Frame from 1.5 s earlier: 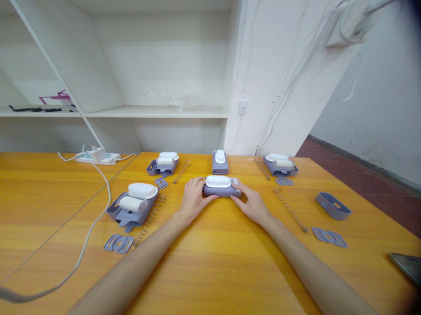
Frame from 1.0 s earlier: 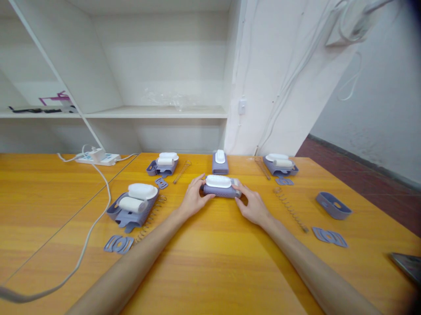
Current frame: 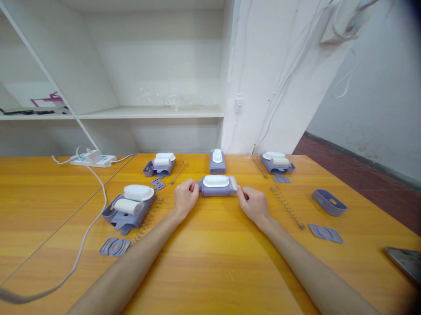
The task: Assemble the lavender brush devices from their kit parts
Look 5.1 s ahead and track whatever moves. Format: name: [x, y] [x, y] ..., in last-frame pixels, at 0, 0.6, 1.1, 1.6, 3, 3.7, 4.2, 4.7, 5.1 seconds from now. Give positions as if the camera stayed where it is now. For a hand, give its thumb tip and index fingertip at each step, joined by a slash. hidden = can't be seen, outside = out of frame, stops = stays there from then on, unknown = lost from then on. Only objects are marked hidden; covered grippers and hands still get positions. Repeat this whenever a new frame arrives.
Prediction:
long metal coil spring: [287, 207] [287, 207] [287, 207] [274, 206] [241, 189] [224, 188] [226, 187] [221, 183] [223, 184]
left hand: [195, 184]/[194, 193] [201, 191]/[200, 200] [205, 195]/[203, 202] [206, 195]/[204, 201] [206, 195]/[204, 201] [213, 195]/[208, 192] [212, 195]/[208, 195] [210, 192]/[207, 191] [211, 193]/[209, 190]
right hand: [240, 189]/[243, 200] [242, 189]/[244, 198] [248, 187]/[261, 176] [253, 190]/[251, 180] [249, 187]/[244, 179] [237, 190]/[235, 194] [244, 187]/[244, 187] [252, 202]/[249, 197] [305, 231]/[310, 224]

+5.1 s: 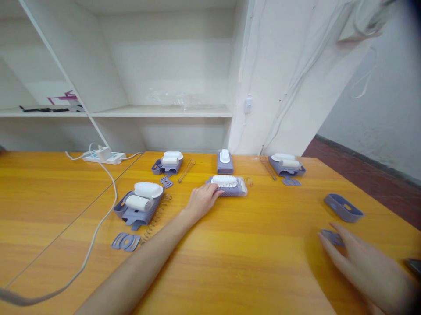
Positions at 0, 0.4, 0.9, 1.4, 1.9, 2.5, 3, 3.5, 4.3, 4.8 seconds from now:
long metal coil spring: [233, 185] [233, 185] [234, 186] [239, 187] [253, 176] [259, 183] [260, 187] [259, 199] [255, 201] [252, 202]
flat lavender slotted plate: [334, 238] [267, 212] [234, 206] [234, 206] [235, 205] [231, 194] [228, 191] [228, 195] stops
left hand: [220, 193]/[217, 190] [220, 193]/[217, 190] [222, 197]/[220, 193] [225, 200]/[220, 188] [235, 211]/[228, 203] [227, 200]/[228, 196] [227, 198]/[230, 190] [233, 199]/[231, 186] [236, 208]/[229, 190] [235, 208]/[230, 190]
right hand: [317, 236]/[322, 228] [263, 229]/[261, 211] [243, 193]/[240, 184] [248, 189]/[250, 184] [239, 192]/[241, 189] [241, 190]/[240, 190] [240, 192]/[241, 190] [236, 197]/[237, 191] [232, 199]/[232, 191] [230, 199]/[232, 201]

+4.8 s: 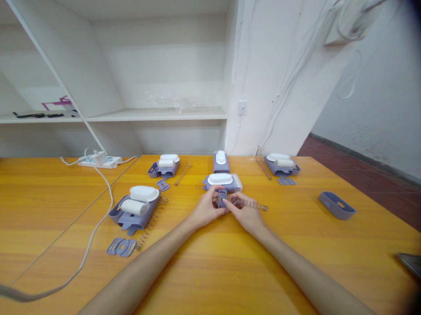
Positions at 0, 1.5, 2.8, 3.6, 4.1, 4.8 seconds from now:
long metal coil spring: [247, 203] [244, 208] [240, 203] [237, 193] [230, 198] [236, 201]
left hand: [231, 210]/[226, 192] [224, 206]/[228, 189] [226, 205]/[226, 186] [223, 204]/[229, 189] [225, 203]/[224, 193] [226, 198]/[227, 192]
right hand: [226, 201]/[228, 202] [226, 202]/[225, 199] [226, 203]/[226, 194] [227, 202]/[225, 195] [226, 203]/[224, 201] [226, 203]/[224, 196]

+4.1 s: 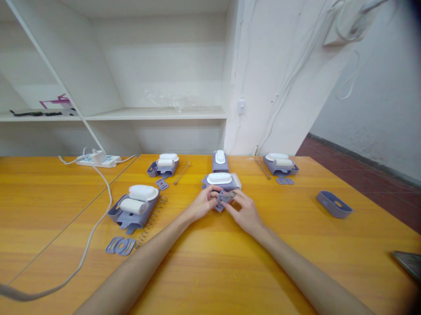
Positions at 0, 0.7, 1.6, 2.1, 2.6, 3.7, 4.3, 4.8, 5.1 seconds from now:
long metal coil spring: [229, 197] [235, 200] [233, 201] [239, 206] [239, 198] [245, 195] [245, 200] [250, 201] [244, 202]
left hand: [224, 202]/[223, 192] [225, 197]/[226, 191] [226, 201]/[228, 193] [222, 192]/[222, 194] [223, 195]/[222, 189] [226, 201]/[223, 185] [224, 198]/[224, 186] [223, 193]/[222, 186] [223, 192]/[220, 185]
right hand: [225, 202]/[223, 200] [225, 202]/[223, 195] [227, 202]/[224, 195] [226, 203]/[224, 196] [227, 200]/[227, 193] [227, 199]/[230, 195] [227, 199]/[229, 194] [229, 198]/[232, 192] [228, 199]/[229, 191]

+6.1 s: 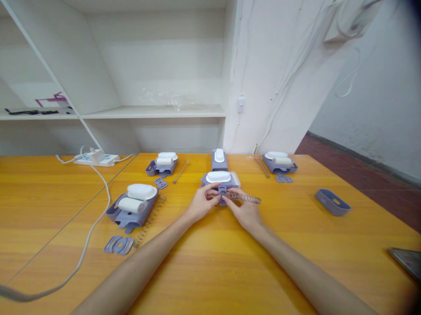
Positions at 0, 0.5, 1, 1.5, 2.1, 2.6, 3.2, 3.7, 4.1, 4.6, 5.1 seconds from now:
long metal coil spring: [243, 198] [239, 197] [236, 195] [222, 182] [224, 198] [233, 200] [235, 183] [226, 193] [225, 176] [223, 173] [236, 177]
left hand: [225, 197]/[222, 184] [223, 197]/[221, 187] [223, 197]/[222, 188] [220, 193]/[218, 184] [221, 196]/[222, 187] [223, 196]/[222, 188] [221, 193]/[218, 185] [222, 194]/[220, 186] [221, 191]/[220, 192] stops
right hand: [226, 197]/[227, 191] [224, 200]/[225, 192] [225, 200]/[225, 191] [228, 194]/[227, 192] [227, 196]/[228, 198] [227, 197]/[230, 191] [226, 198]/[224, 191] [225, 199]/[223, 190] [227, 194]/[228, 186] [261, 173]/[259, 171] [311, 195]/[310, 189]

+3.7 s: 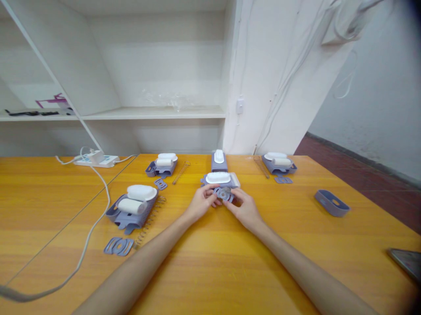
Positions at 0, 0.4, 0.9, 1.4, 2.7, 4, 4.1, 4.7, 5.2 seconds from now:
long metal coil spring: [226, 194] [225, 177] [223, 174] [236, 178] [247, 186] [236, 185] [235, 183] [234, 184] [232, 186]
flat lavender slotted plate: [224, 194] [225, 193] [224, 191] [225, 195] [227, 196] [243, 174] [240, 172] [236, 173] [234, 177]
lavender oval end cap: [332, 203] [332, 203] [332, 203] [326, 208] [233, 204] [230, 200] stops
left hand: [221, 194]/[220, 187] [221, 191]/[220, 193] [223, 196]/[217, 194] [223, 196]/[217, 194] [228, 205]/[219, 189] [227, 208]/[227, 190] [227, 208]/[226, 190] [227, 208]/[226, 189] [227, 208]/[227, 194]
right hand: [225, 200]/[223, 191] [227, 195]/[228, 186] [261, 174]/[258, 172] [311, 196]/[309, 189] [248, 184]/[248, 177] [228, 193]/[229, 190] [228, 194]/[228, 191] [228, 196]/[228, 191] [227, 194]/[229, 195]

